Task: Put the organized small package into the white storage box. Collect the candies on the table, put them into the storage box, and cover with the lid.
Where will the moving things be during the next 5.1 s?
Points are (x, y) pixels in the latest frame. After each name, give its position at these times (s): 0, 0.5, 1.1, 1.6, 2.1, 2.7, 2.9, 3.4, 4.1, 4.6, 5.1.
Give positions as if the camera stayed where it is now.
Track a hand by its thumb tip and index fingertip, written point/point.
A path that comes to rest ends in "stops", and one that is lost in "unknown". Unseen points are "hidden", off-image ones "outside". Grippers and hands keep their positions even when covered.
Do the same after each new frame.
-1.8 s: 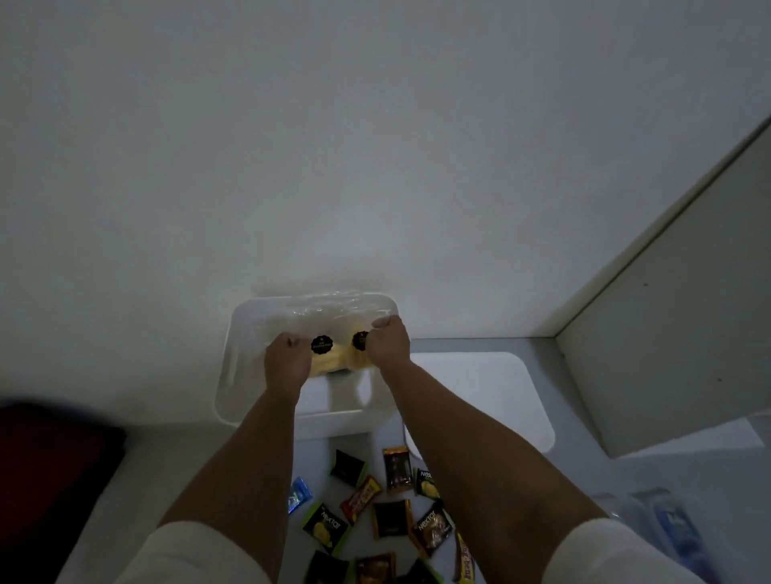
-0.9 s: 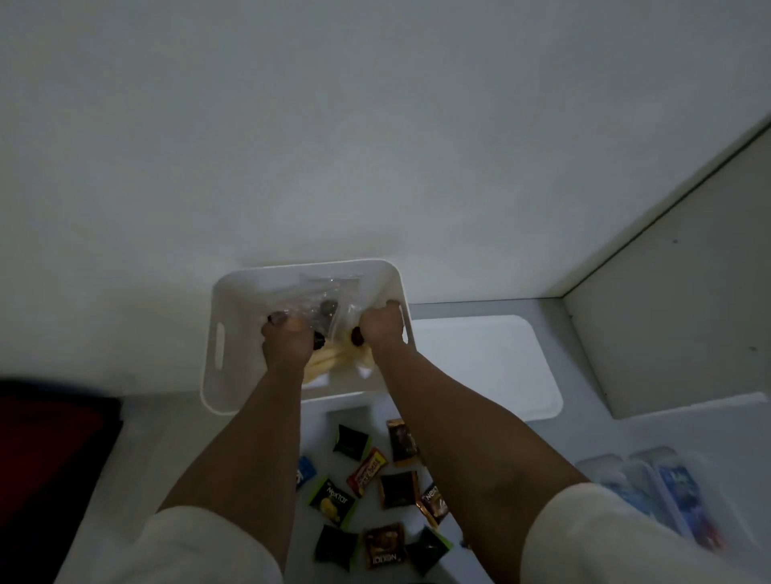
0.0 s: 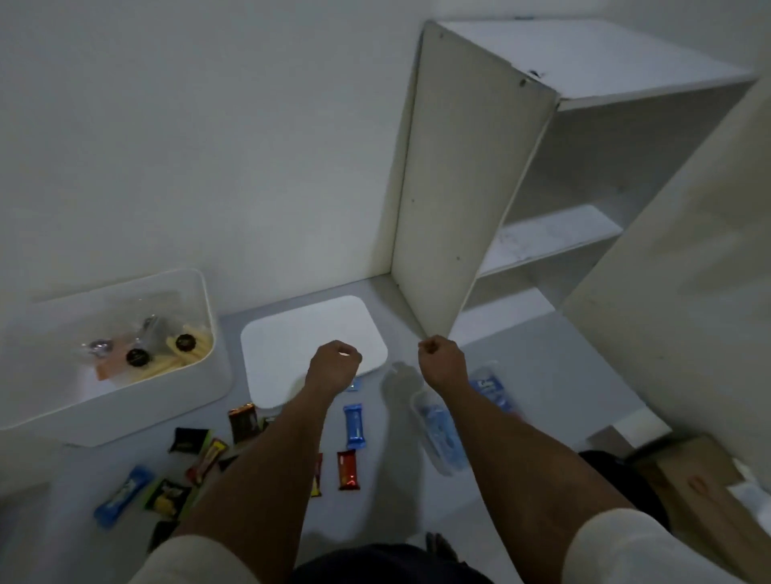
clear tub of blue and red snacks: (492, 391) (495, 405) (468, 404) (453, 424) (300, 346) (156, 334) (158, 335) (165, 345) (169, 337) (174, 348) (174, 348)
clear tub of light blue snacks: (441, 431) (441, 431) (454, 439) (451, 444) (312, 376) (175, 367) (176, 365) (184, 369) hidden hidden hidden
left hand: (358, 358)/(357, 360) (436, 434)/(419, 432) (438, 408)/(444, 432) (444, 420)/(434, 442) (284, 337)/(284, 369) (122, 318)/(137, 346) (132, 316)/(130, 349) (151, 335)/(147, 356) (159, 365)/(163, 367) (139, 356)/(144, 364) (175, 530)/(117, 485)
right hand: (423, 352)/(419, 353) (517, 398)/(524, 406) (501, 393)/(498, 399) (474, 410)/(463, 399) (328, 326)/(319, 312) (166, 313)/(183, 319) (159, 316)/(177, 321) (139, 343)/(173, 336) (176, 366)/(191, 338) (221, 313)/(225, 317) (268, 461)/(295, 421)

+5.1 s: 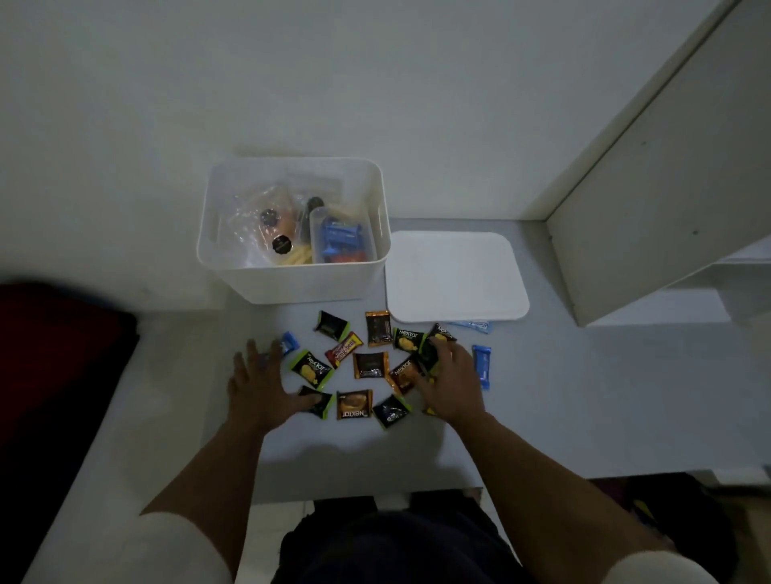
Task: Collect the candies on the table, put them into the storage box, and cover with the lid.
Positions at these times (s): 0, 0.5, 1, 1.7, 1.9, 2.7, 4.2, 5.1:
blue Kalpa wafer packet: (284, 346) (307, 351) (330, 352) (330, 361) hidden hidden hidden hidden
black and green snack packet: (311, 368) (325, 374) (339, 380) (345, 375) (348, 370) (358, 357) hidden hidden
black and green snack packet: (316, 401) (316, 404) (337, 396) hidden hidden hidden hidden hidden
brown and orange snack packet: (354, 405) (354, 405) (366, 388) hidden hidden hidden hidden hidden
left hand: (321, 398)/(275, 342) (342, 420)/(304, 353) (352, 396)/(338, 366) (346, 383)/(338, 353) (340, 384)/(343, 362) (357, 362)/(351, 341) (276, 233)/(266, 240) (369, 345)/(344, 320)
right hand: (408, 371)/(434, 342) (380, 430)/(415, 355) (370, 401)/(384, 372) (374, 383)/(378, 364) (375, 382)/(380, 365) (385, 369)/(394, 352) (296, 220)/(291, 222) (482, 346)/(481, 336)

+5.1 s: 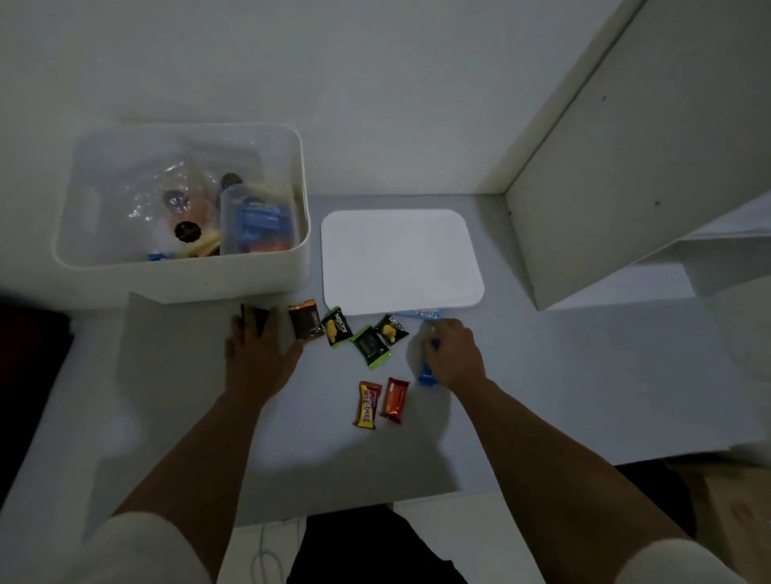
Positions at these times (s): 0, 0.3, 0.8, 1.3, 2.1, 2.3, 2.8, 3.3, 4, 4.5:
black and green snack packet: (254, 317) (277, 313) (280, 316) (287, 333) (295, 346) (307, 349) (340, 372) (356, 381) (356, 376) (326, 379)
brown and orange snack packet: (306, 319) (309, 317) (312, 323) (318, 340) (327, 356) (332, 369) (348, 364) hidden hidden hidden
black and green snack packet: (336, 326) (336, 326) (336, 326) (347, 354) (354, 375) (358, 386) (364, 387) (376, 401) (366, 396) (344, 394)
black and green snack packet: (390, 330) (390, 330) (390, 330) (390, 330) (390, 330) (390, 330) (390, 330) (390, 330) (372, 325) hidden
red and yellow candy bar: (367, 405) (367, 405) (367, 405) (367, 405) (367, 405) (370, 415) (366, 413) (376, 420) hidden hidden
red candy bar: (395, 399) (395, 399) (395, 399) (395, 399) (395, 399) (395, 399) (394, 393) (394, 364) (394, 322) (383, 337)
blue candy bar: (429, 367) (429, 367) (429, 367) (429, 367) (429, 367) (424, 401) (406, 379) hidden hidden hidden
light blue wafer packet: (420, 315) (415, 304) (414, 302) (424, 325) (428, 335) (438, 369) (402, 346) (407, 361) (382, 321) (369, 339)
left hand: (300, 347)/(274, 319) (337, 355)/(323, 316) (340, 360)/(328, 327) (350, 380)/(334, 345) (361, 400)/(343, 369) (365, 417)/(338, 363) (363, 403)/(358, 369) (390, 429)/(374, 385) (360, 403)/(359, 394) (339, 403)/(342, 396)
right hand: (429, 341)/(431, 329) (417, 333)/(427, 304) (426, 325)/(432, 304) (434, 353)/(439, 350) (439, 349)/(438, 334) (431, 393)/(446, 356) (381, 407)/(384, 380) (398, 377)/(397, 368) (384, 327)/(380, 314) (373, 361)/(372, 348)

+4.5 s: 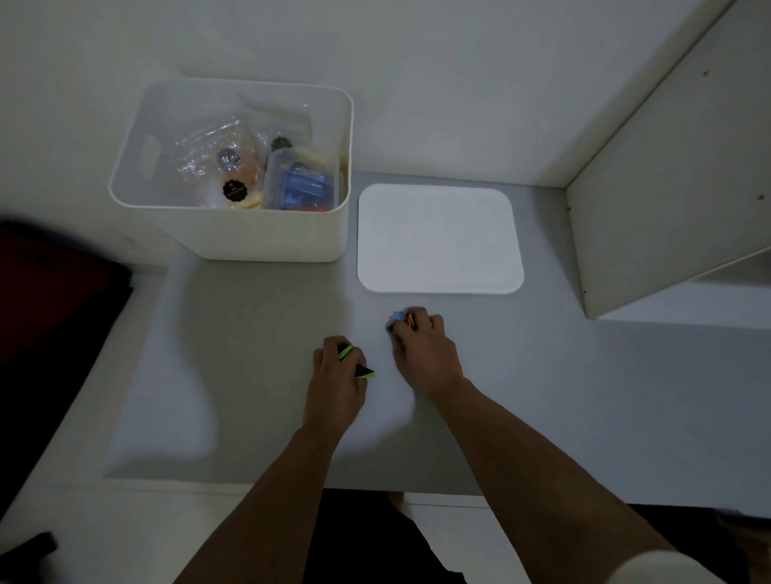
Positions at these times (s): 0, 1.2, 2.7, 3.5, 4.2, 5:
white box lid: (438, 238) (438, 238) (441, 230) (520, 196) (272, 110) (227, 139)
black and green snack packet: (347, 353) (194, 136) hidden hidden hidden hidden
left hand: (356, 380)/(359, 372) (198, 156)/(194, 154) (403, 258)/(368, 232) (434, 183)/(414, 179) (138, 108)/(143, 108) (114, 155)/(121, 143)
right hand: (398, 343)/(398, 330) (223, 135)/(216, 129) (500, 250)/(523, 243) (615, 248)/(610, 246) (409, 141)/(407, 145) (345, 157)/(346, 144)

